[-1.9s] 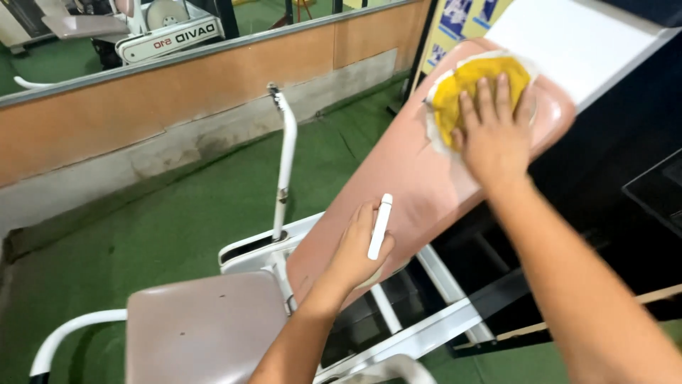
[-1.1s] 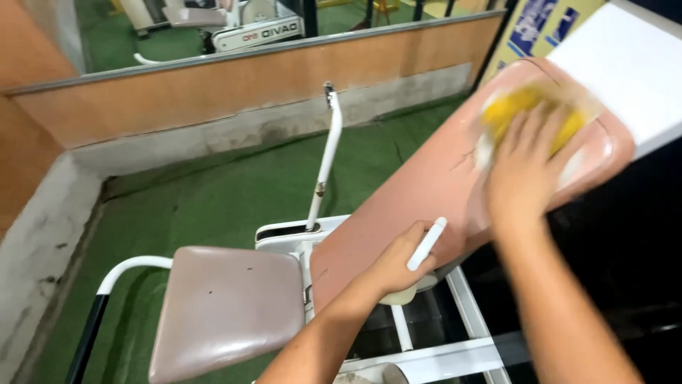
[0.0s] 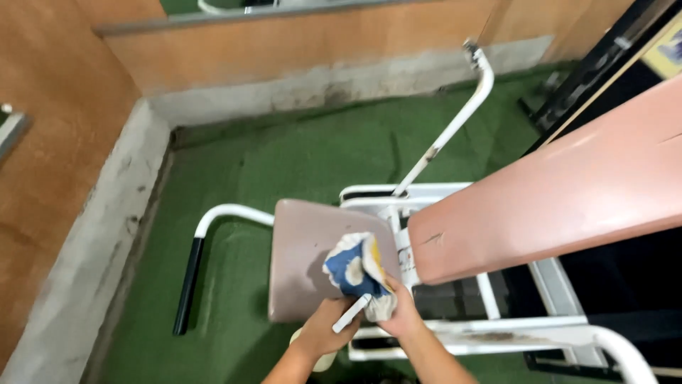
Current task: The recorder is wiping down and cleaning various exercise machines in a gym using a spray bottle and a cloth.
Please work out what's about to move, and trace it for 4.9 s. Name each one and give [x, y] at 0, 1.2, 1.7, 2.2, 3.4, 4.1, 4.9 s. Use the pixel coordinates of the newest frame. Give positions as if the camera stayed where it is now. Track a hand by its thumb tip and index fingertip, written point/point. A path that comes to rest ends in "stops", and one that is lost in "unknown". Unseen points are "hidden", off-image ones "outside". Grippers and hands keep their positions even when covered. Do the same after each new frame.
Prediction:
pale yellow spray bottle with white nozzle: [337, 325] [303, 246] [311, 226] [290, 234] [312, 174] [307, 170] [285, 184]
yellow, white and blue cleaning cloth: [358, 271] [365, 238] [348, 242] [364, 257] [357, 191] [351, 187] [317, 220]
left hand: [357, 321]/[361, 309] [311, 242]/[304, 233] [317, 231]/[312, 211] [297, 240]/[307, 217] [316, 180]/[320, 163] [309, 177]/[316, 164] [292, 189]/[297, 184]
right hand: [382, 273]/[364, 271] [358, 240]/[368, 226] [333, 249]/[347, 234] [352, 256]/[370, 254] [346, 189]/[359, 182] [341, 178]/[348, 185] [305, 222]/[322, 214]

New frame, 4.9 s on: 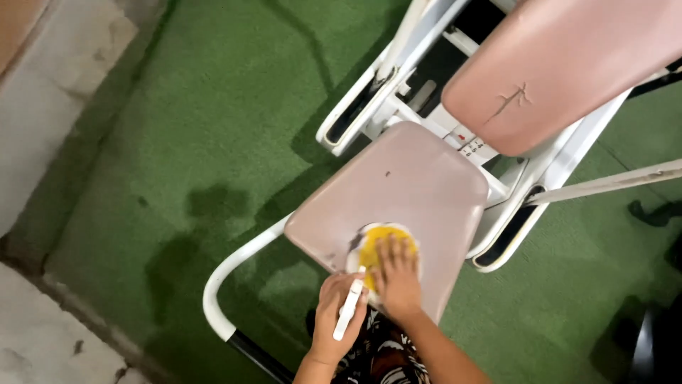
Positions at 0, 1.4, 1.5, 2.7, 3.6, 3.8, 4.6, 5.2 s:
pale yellow spray bottle with white nozzle: [347, 304] [462, 270] [460, 273] [510, 186] [516, 217] [520, 234] [546, 273] [478, 334]
yellow, white and blue cleaning cloth: [384, 253] [461, 238] [462, 249] hidden [549, 184] [526, 197] [550, 204] [502, 237]
left hand: [363, 296]/[359, 282] [476, 263]/[463, 239] [476, 263]/[461, 242] [529, 187]/[526, 164] [535, 219]/[534, 197] [538, 235]/[538, 210] [561, 264]/[550, 245] [482, 318]/[460, 303]
right hand: [373, 271]/[381, 241] [456, 264]/[462, 236] [467, 268]/[462, 246] [502, 166]/[496, 169] [540, 198]/[539, 184] [522, 209]/[519, 192] [553, 219]/[555, 207] [508, 243]/[508, 214]

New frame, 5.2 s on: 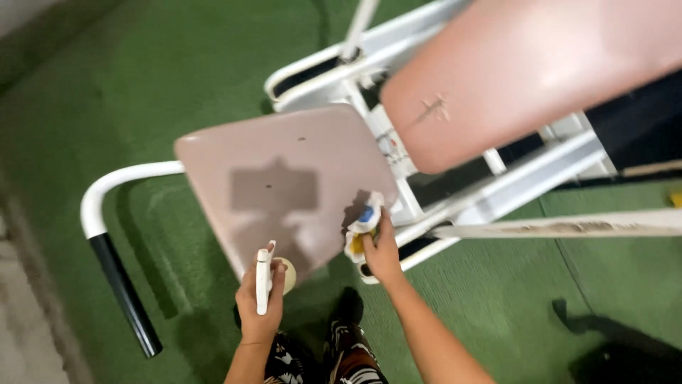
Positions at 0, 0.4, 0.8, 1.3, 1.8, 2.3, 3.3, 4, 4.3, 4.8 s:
pale yellow spray bottle with white nozzle: [269, 278] [177, 306] [58, 290] [66, 194] [125, 97] [146, 67] [165, 37] [136, 45] [91, 39] [19, 13]
yellow, white and blue cleaning cloth: [364, 227] [258, 248] [209, 218] [197, 136] [298, 102] [217, 109] [315, 95] [228, 113] [190, 69] [113, 10]
left hand: [280, 266]/[270, 245] [187, 291]/[180, 270] [80, 279]/[71, 257] [90, 187]/[88, 168] [148, 105]/[153, 75] [165, 77]/[178, 52] [178, 52]/[198, 33] [154, 58]/[171, 39] [112, 52]/[130, 29] [48, 15]/[66, 3]
right hand: [366, 233]/[380, 210] [267, 267]/[267, 238] [206, 242]/[194, 212] [184, 146]/[186, 119] [285, 101]/[298, 98] [184, 121]/[199, 100] [312, 88]/[323, 87] [204, 112]/[214, 106] [202, 68]/[187, 60] [135, 6]/outside

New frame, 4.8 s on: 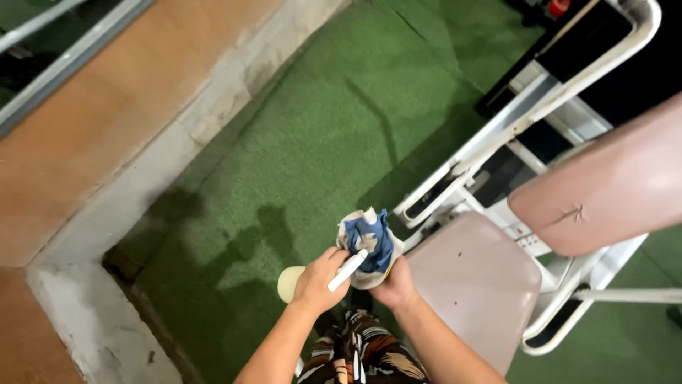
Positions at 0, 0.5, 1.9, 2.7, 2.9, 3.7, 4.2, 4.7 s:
pale yellow spray bottle with white nozzle: [325, 277] [350, 280] [300, 121] [399, 31] [465, 9] outside outside outside
yellow, white and blue cleaning cloth: [369, 245] [395, 233] [356, 129] [532, 43] outside [596, 56] [604, 54] [520, 128]
left hand: [346, 273]/[349, 257] [368, 278]/[374, 251] [319, 128]/[331, 113] [417, 39]/[432, 14] [481, 17]/outside outside outside outside
right hand: [384, 238]/[360, 230] [410, 231]/[390, 217] [370, 136]/[362, 121] [542, 50]/[532, 38] outside [569, 61]/[576, 56] [558, 63]/[572, 62] [494, 126]/[501, 124]

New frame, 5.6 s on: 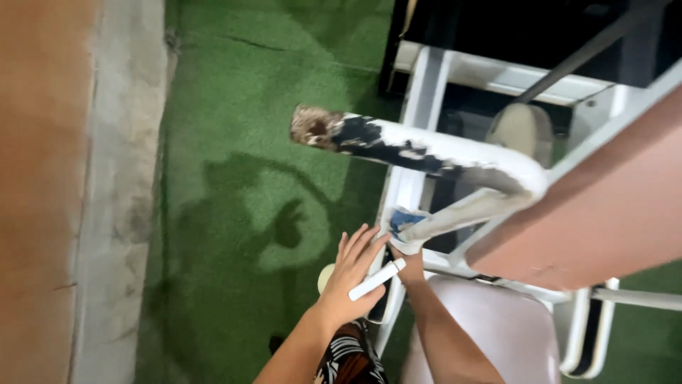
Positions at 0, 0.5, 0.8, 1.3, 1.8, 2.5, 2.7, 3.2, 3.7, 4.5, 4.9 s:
pale yellow spray bottle with white nozzle: [360, 282] [322, 297] [321, 298] [322, 297] [319, 297] [342, 311] [346, 321] [344, 325] [332, 338] outside outside
yellow, white and blue cleaning cloth: [407, 229] [379, 267] [366, 231] [369, 265] [371, 263] [399, 287] [413, 254] [396, 294] [376, 258] [333, 371] outside
left hand: [382, 284]/[388, 235] [340, 295]/[342, 255] [337, 297]/[339, 262] [337, 296]/[337, 270] [334, 297]/[336, 272] [357, 315]/[369, 291] [360, 326]/[373, 301] [358, 330]/[371, 306] [348, 342]/[361, 315] outside outside
right hand: [389, 243]/[402, 229] [378, 283]/[384, 265] [385, 252]/[374, 226] [367, 275]/[367, 259] [369, 270]/[372, 262] [403, 285]/[406, 286] [419, 249]/[423, 244] [393, 303]/[408, 296] [376, 268]/[377, 246] [364, 380]/[334, 360] outside

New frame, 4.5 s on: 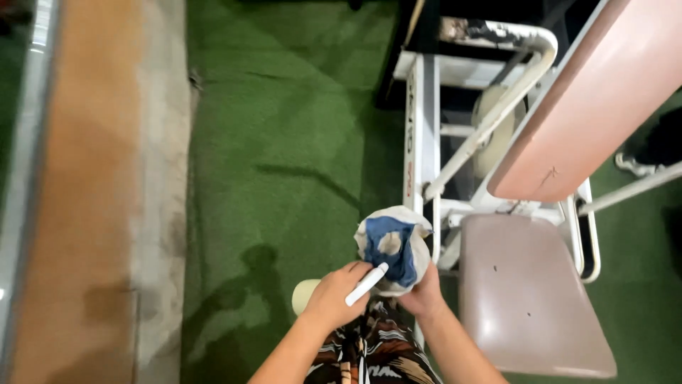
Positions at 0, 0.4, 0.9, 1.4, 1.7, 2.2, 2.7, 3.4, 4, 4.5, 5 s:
pale yellow spray bottle with white nozzle: [344, 290] [291, 331] [267, 208] [244, 106] [255, 57] [334, 16] outside outside [428, 61] [443, 88] [451, 86]
yellow, white and blue cleaning cloth: [393, 247] [346, 275] [313, 158] [301, 96] [308, 64] [378, 35] outside [438, 22] [472, 129] [465, 100] [481, 135]
left hand: [366, 293]/[373, 271] [315, 321]/[318, 313] [285, 199]/[285, 178] [265, 101]/[267, 84] [273, 56]/[279, 49] [345, 21]/[357, 10] outside [417, 5]/outside [430, 69]/[446, 62] [444, 95]/[458, 87] [451, 93]/[464, 89]
right hand: [417, 247]/[393, 239] [366, 262]/[336, 257] [330, 150]/[305, 147] [318, 84]/[295, 83] [325, 60]/[306, 52] [392, 36]/[380, 25] outside [442, 29]/[442, 18] [473, 130]/[477, 136] [453, 99]/[468, 97] [475, 136]/[490, 136]

